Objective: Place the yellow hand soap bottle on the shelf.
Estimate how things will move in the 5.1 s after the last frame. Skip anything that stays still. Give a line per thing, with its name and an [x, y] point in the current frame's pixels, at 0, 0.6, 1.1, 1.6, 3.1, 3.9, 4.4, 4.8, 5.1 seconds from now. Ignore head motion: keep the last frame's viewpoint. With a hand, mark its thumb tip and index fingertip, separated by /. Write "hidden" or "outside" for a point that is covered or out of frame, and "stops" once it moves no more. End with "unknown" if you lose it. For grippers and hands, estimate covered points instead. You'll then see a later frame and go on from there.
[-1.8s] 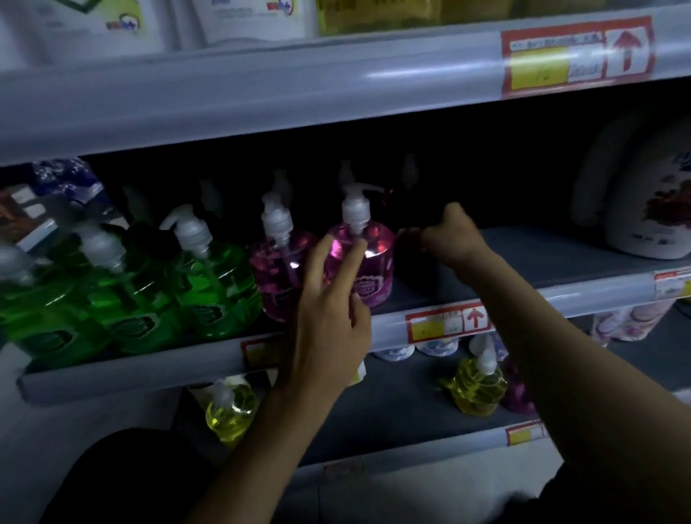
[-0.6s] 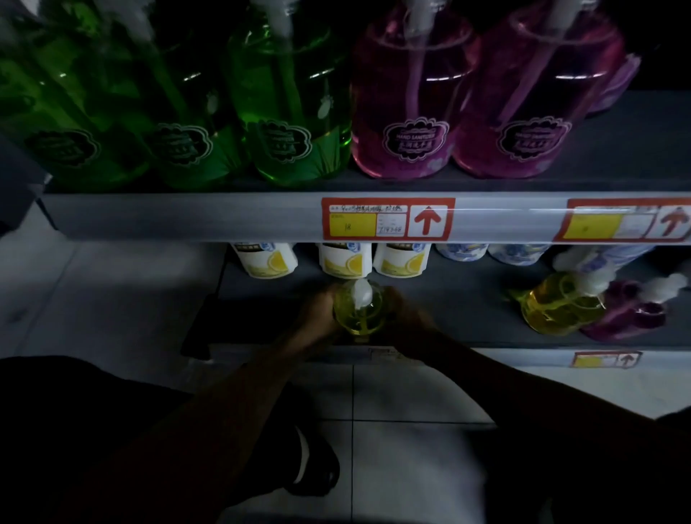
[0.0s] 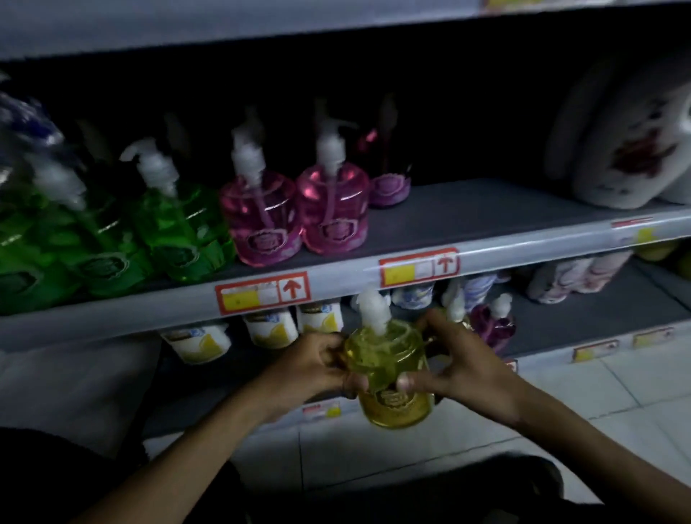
yellow hand soap pump bottle: [388, 367] outside outside outside hidden hidden outside stops
yellow hand soap pump bottle: [457, 321] hidden hidden hidden [448, 331] [426, 349] [450, 299] [511, 181] outside
left hand: [377, 386]/[366, 362] outside outside outside [416, 350]/[422, 330] [425, 387]/[422, 347] [460, 340]/[468, 314] [547, 192]/[525, 201] outside

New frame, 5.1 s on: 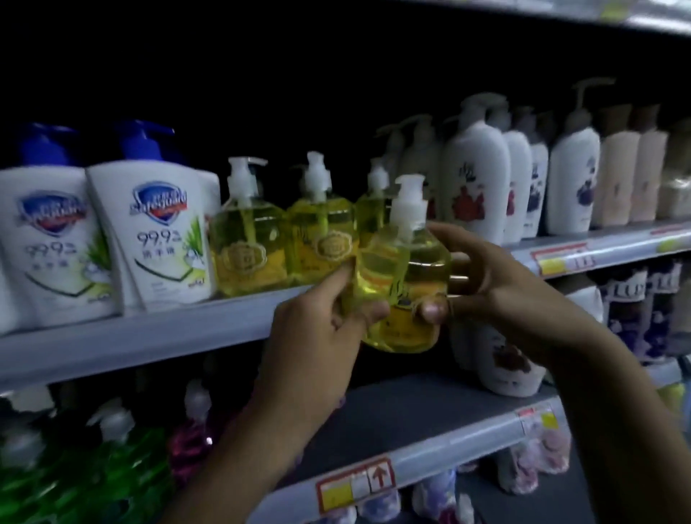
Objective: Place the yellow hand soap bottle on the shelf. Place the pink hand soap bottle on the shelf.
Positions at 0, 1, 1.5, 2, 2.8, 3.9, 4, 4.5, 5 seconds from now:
yellow hand soap pump bottle: [402, 286] [401, 222] [384, 227] [387, 234] stops
pink hand soap pump bottle: [459, 515] [459, 515] [459, 515] [459, 515] [459, 515] outside outside [322, 502] [339, 501]
left hand: [398, 297]/[393, 250] [387, 244]/[376, 177] [336, 238]/[334, 198] [177, 286]/[174, 240] outside outside outside outside/[329, 470] [309, 485]/[346, 506]
right hand: [423, 323]/[409, 229] [397, 233]/[409, 174] [394, 166]/[374, 184] [408, 185]/[418, 177] [470, 464]/[470, 469] outside outside [316, 423]/[322, 454] [333, 406]/[311, 416]

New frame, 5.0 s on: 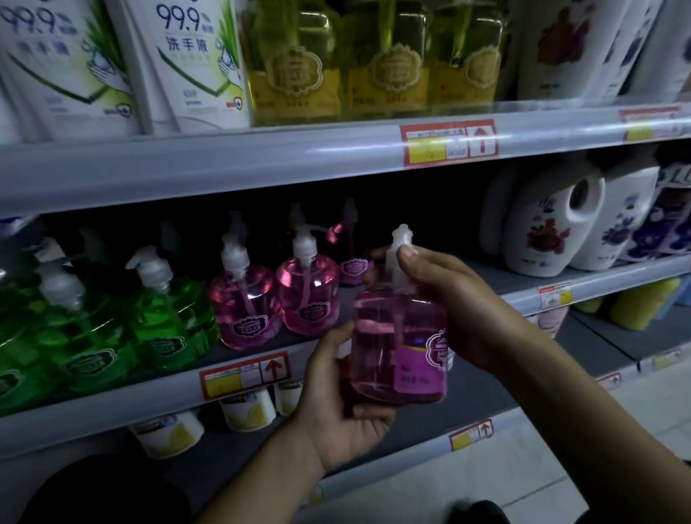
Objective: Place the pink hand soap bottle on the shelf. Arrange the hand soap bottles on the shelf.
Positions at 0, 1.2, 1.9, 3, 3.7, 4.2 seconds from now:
pink hand soap pump bottle: [399, 340] [369, 278] stops
left hand: [380, 322]/[408, 344] [331, 290]/[328, 248] [259, 289]/[259, 248] [191, 314]/[182, 265] [97, 336]/[88, 279] outside
right hand: [399, 255]/[370, 267] [398, 221]/[386, 223] [397, 217]/[396, 216] [228, 324]/[206, 274] [157, 345]/[128, 284] [74, 367]/[14, 313]

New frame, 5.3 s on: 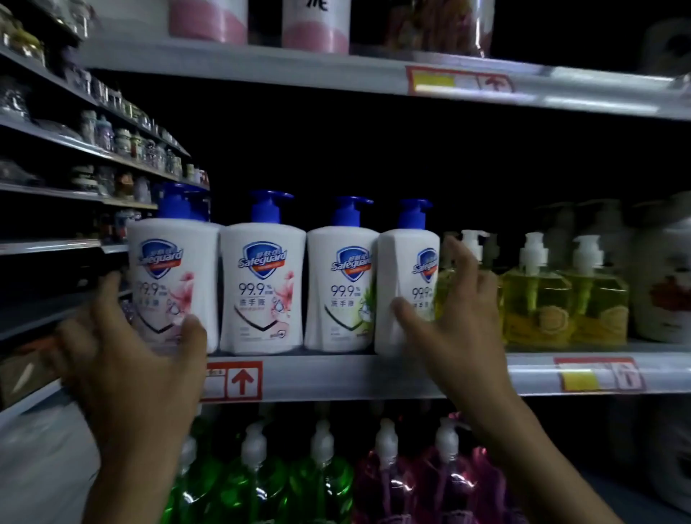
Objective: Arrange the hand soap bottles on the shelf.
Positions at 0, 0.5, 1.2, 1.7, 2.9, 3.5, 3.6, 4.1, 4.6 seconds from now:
left hand: [204, 314]/[116, 268] [412, 332]/[415, 271] [341, 319]/[350, 257] [324, 331]/[325, 278] [201, 319]/[148, 256] [382, 229]/[367, 181] [393, 241]/[377, 204] [354, 238]/[363, 216] [392, 260]/[387, 230]
right hand: [399, 302]/[448, 237] [445, 301]/[449, 258] [385, 272]/[386, 207] [339, 253]/[325, 206] [393, 320]/[403, 222] [388, 304]/[397, 219] [389, 302]/[397, 221] [401, 301]/[415, 218] [513, 292]/[519, 249]

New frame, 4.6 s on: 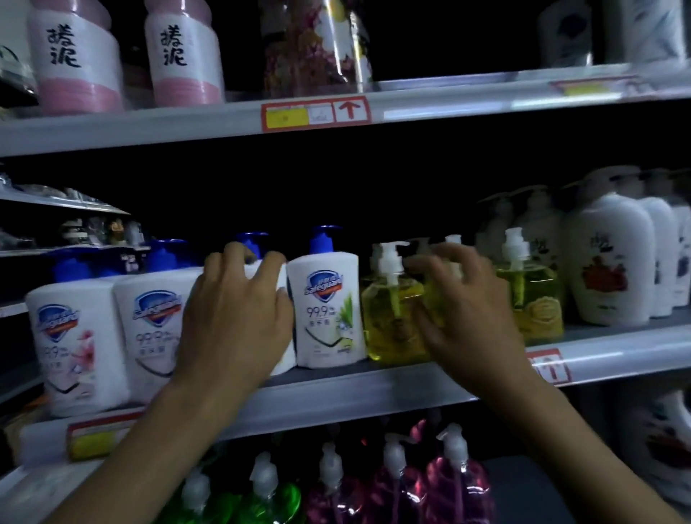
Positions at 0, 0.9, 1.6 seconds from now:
yellow hand soap pump bottle: [528, 299] [531, 301] [541, 325]
left hand: [281, 290]/[279, 259] [474, 299]/[459, 262] [557, 423]/[546, 436]
right hand: [411, 302]/[414, 258] [516, 309]/[539, 251] [566, 425]/[570, 428]

